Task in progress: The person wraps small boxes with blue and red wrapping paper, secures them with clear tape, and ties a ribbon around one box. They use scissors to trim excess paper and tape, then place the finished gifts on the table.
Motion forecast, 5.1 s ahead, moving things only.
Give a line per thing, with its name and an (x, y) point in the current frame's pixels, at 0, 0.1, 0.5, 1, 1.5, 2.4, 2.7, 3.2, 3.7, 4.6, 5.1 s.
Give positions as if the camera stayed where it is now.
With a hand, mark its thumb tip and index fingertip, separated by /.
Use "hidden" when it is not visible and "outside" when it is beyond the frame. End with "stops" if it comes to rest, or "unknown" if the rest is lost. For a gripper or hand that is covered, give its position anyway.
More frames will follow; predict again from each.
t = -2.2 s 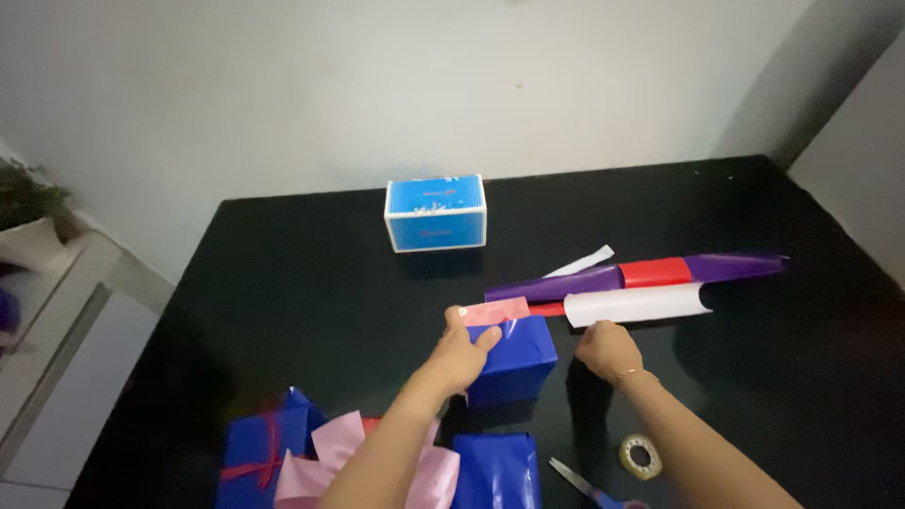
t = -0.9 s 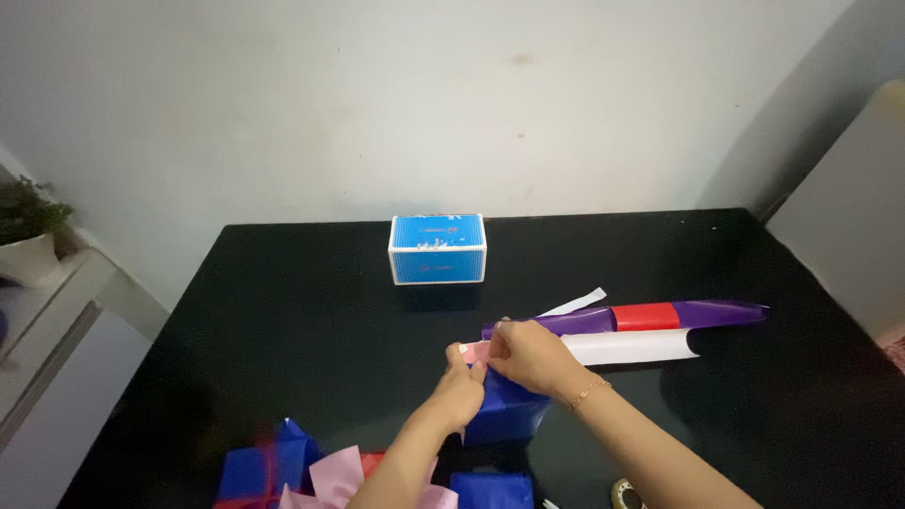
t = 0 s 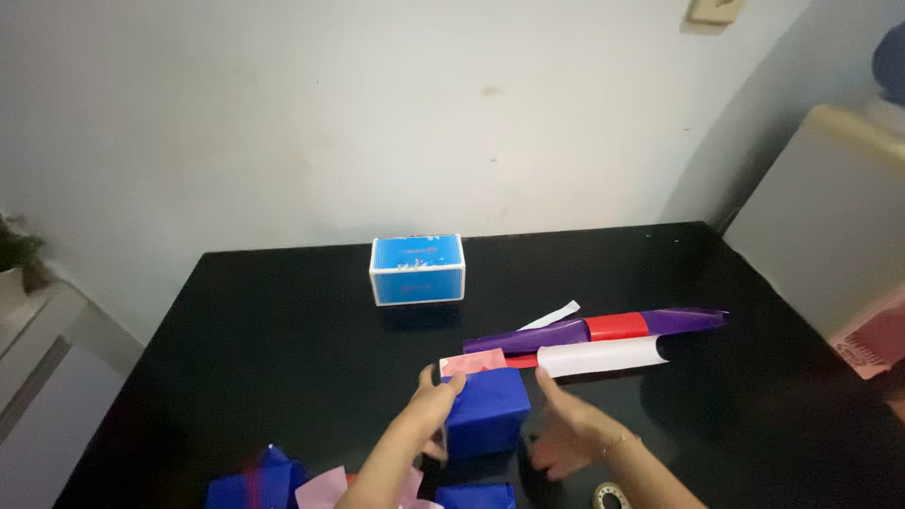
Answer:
small box partly wrapped in blue paper: (484, 404) (479, 404) (478, 407) (484, 401) (472, 405) (450, 382) (452, 386) (461, 389) (471, 385) (462, 389) (464, 391)
roll of clear tape: (611, 498) (611, 498) (611, 498) (611, 498) (611, 498) (611, 498) (611, 498) (616, 501) (619, 503) (481, 416) (467, 378)
left hand: (459, 375)/(427, 368) (459, 373)/(443, 364) (459, 388)/(457, 362) (459, 383)/(455, 354) (492, 400)/(436, 353) (459, 439)/(406, 380) (402, 381)/(390, 335) (447, 405)/(455, 390) (467, 402)/(465, 389) (479, 417)/(464, 405) (462, 367)/(454, 374)
right hand: (538, 370)/(532, 421) (538, 389)/(529, 456) (518, 395)/(492, 415) (499, 403)/(528, 372) (493, 352)/(496, 347) (447, 427)/(440, 390) (472, 427)/(442, 393) (507, 420)/(480, 383) (622, 488)/(630, 475) (491, 401)/(478, 385) (483, 386)/(484, 358)

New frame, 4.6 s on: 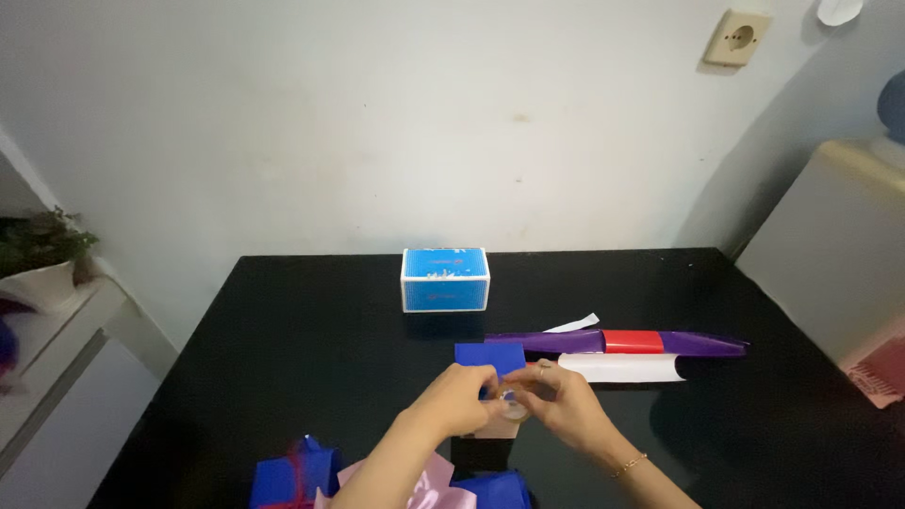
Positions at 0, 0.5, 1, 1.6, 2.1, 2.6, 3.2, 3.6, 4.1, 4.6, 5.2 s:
roll of clear tape: (512, 404) (498, 370) (492, 372) (500, 370) (516, 430) (510, 419) (489, 426) (493, 430) (500, 434) (506, 438) (494, 432)
left hand: (505, 410)/(490, 400) (489, 365)/(480, 372) (481, 366)/(476, 377) (483, 364)/(481, 385) (472, 393)/(484, 381) (469, 396)/(480, 381) (493, 397)/(483, 364) (491, 397)/(485, 367) (492, 395)/(488, 374) (496, 430)/(479, 426) (501, 451)/(492, 441)
right hand: (515, 397)/(504, 382) (508, 384)/(508, 358) (509, 382)/(504, 371) (521, 370)/(524, 372) (502, 395)/(503, 394) (495, 393)/(519, 380) (488, 420)/(515, 422) (502, 415)/(505, 416) (494, 411)/(511, 417) (493, 441)/(507, 424) outside

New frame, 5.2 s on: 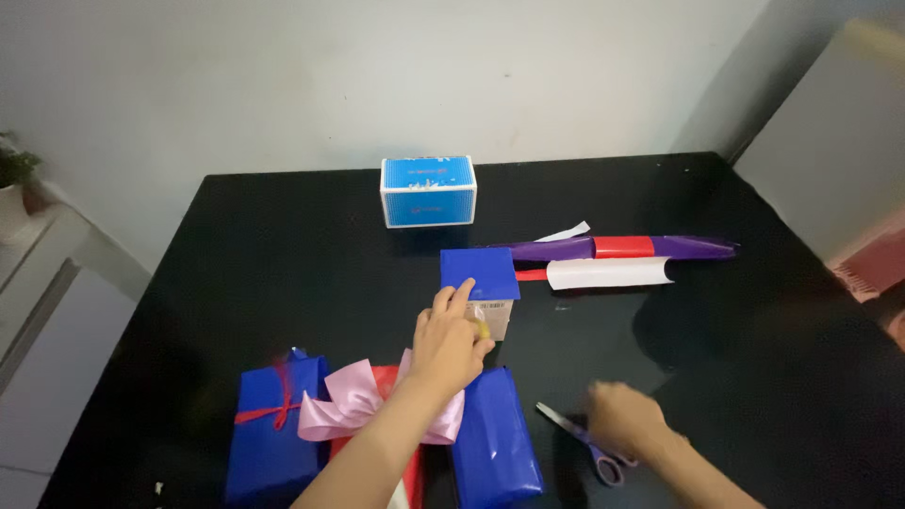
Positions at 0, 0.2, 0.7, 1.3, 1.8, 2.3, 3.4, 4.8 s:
small box partly wrapped in blue paper: (479, 291) (481, 290) (482, 292) (479, 291) (479, 292) (478, 289) (473, 288) (452, 285)
roll of clear tape: (481, 331) (481, 331) (483, 330) (485, 336) (484, 337) (482, 342) (515, 294) (609, 375)
blue and pink handled scissors: (591, 443) (586, 435) (567, 379) (524, 313) (544, 369) stops
red wrapping paper sheet with white back: (608, 273) (608, 273) (608, 273) (608, 273) (608, 273) (608, 273) (608, 273) (569, 273)
left hand: (489, 349)/(480, 341) (489, 346)/(478, 347) (491, 347)/(482, 348) (490, 350)/(483, 349) (484, 354)/(478, 350) (481, 360)/(477, 352) (514, 300)/(511, 307) (470, 295)/(419, 238)
right hand: (593, 420)/(597, 413) (603, 457)/(606, 432) (592, 407)/(586, 377) (547, 322)/(531, 314) (566, 370)/(550, 361) (492, 302)/(515, 280) (522, 294)/(512, 297) (566, 261)/(560, 249)

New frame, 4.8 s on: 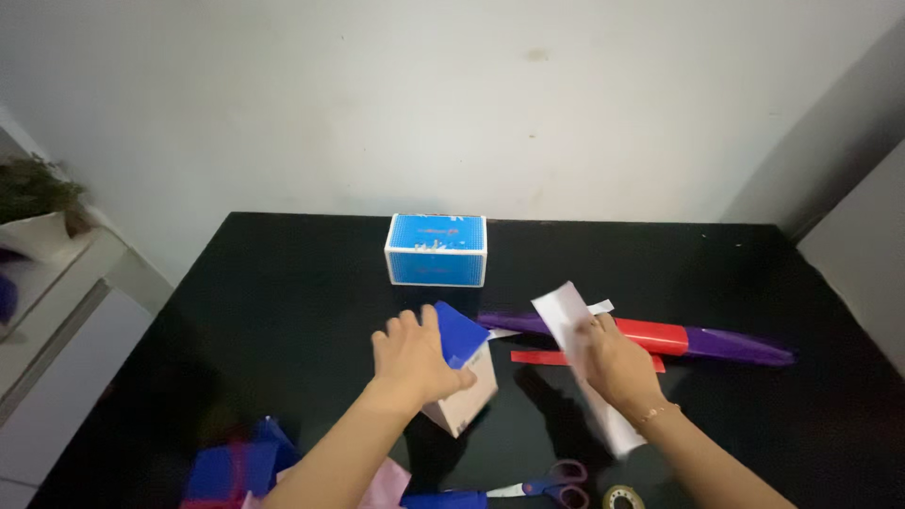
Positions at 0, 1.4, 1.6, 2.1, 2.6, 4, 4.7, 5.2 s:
small box partly wrapped in blue paper: (450, 368) (450, 386) (457, 385) (436, 406) (441, 400) (444, 403) (463, 394) (456, 401)
red wrapping paper sheet with white back: (588, 368) (523, 448) (529, 450) (503, 430) (483, 443) hidden (461, 383) (454, 397)
left hand: (468, 384)/(421, 309) (459, 424)/(425, 332) (474, 443)/(437, 324) (440, 405)/(418, 347) (443, 380)/(400, 355) (440, 377)/(410, 376) (446, 397)/(430, 381) (478, 433)/(425, 361)
right hand: (587, 348)/(582, 332) (473, 412)/(461, 375) (487, 400)/(476, 364) (491, 395)/(483, 373) (490, 416)/(497, 411) (485, 422)/(474, 406) (504, 443)/(493, 393) (506, 463)/(481, 428)

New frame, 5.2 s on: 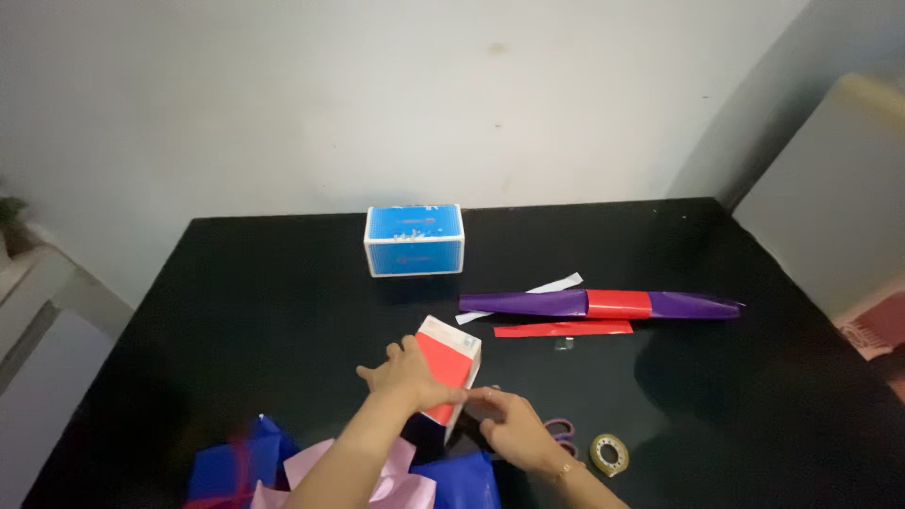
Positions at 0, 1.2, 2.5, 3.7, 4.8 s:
small box partly wrapped in blue paper: (441, 376) (437, 377) (424, 359) (410, 384) (410, 384)
roll of clear tape: (609, 454) (593, 440) (500, 365) (456, 343) (441, 335)
red wrapping paper sheet with white back: (440, 370) (436, 366) (412, 351) (414, 402) (414, 402)
left hand: (464, 403)/(406, 344) (443, 394)/(410, 341) (433, 358)/(387, 325) (452, 327)/(444, 323) (455, 344)/(445, 321)
right hand: (492, 429)/(466, 400) (598, 433)/(615, 435) (507, 335)/(494, 336) (473, 349)/(476, 330) (474, 344)/(460, 327)

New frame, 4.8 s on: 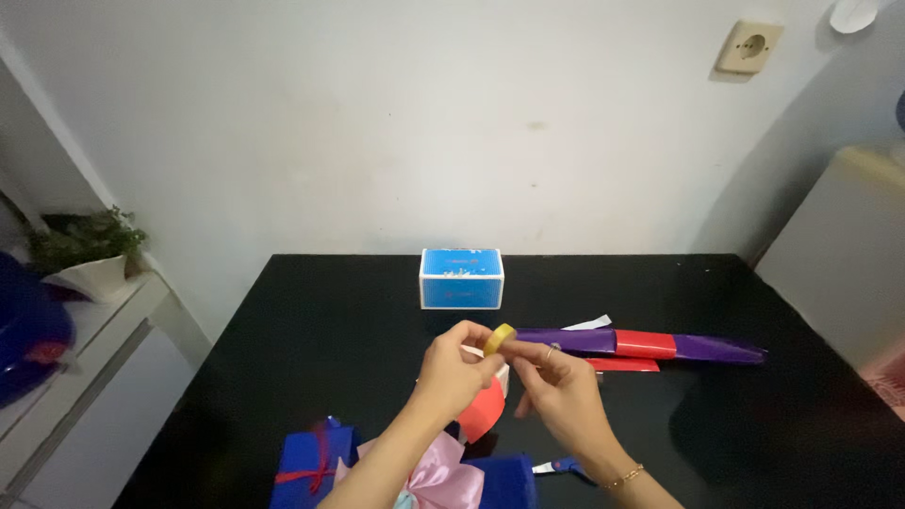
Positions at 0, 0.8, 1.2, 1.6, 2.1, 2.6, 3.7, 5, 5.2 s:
roll of clear tape: (498, 341) (507, 350) (506, 360) hidden hidden hidden hidden (479, 452) (479, 457)
red wrapping paper sheet with white back: (477, 407) (477, 407) (477, 407) (477, 407) (477, 407) (475, 384) (465, 379) stops
left hand: (501, 360)/(492, 342) (488, 344)/(488, 347) (486, 354)/(488, 356) (489, 371)/(489, 377) (499, 366)/(493, 377) (485, 418)/(458, 344) (468, 429)/(437, 354) (459, 423)/(430, 361) (467, 427)/(433, 366)
right hand: (518, 360)/(506, 346) (512, 363)/(506, 348) (506, 372)/(503, 355) (503, 379)/(501, 371) (515, 379)/(512, 389) (530, 394)/(529, 404) (479, 422)/(485, 436) (466, 427)/(466, 434) (471, 430)/(477, 441)

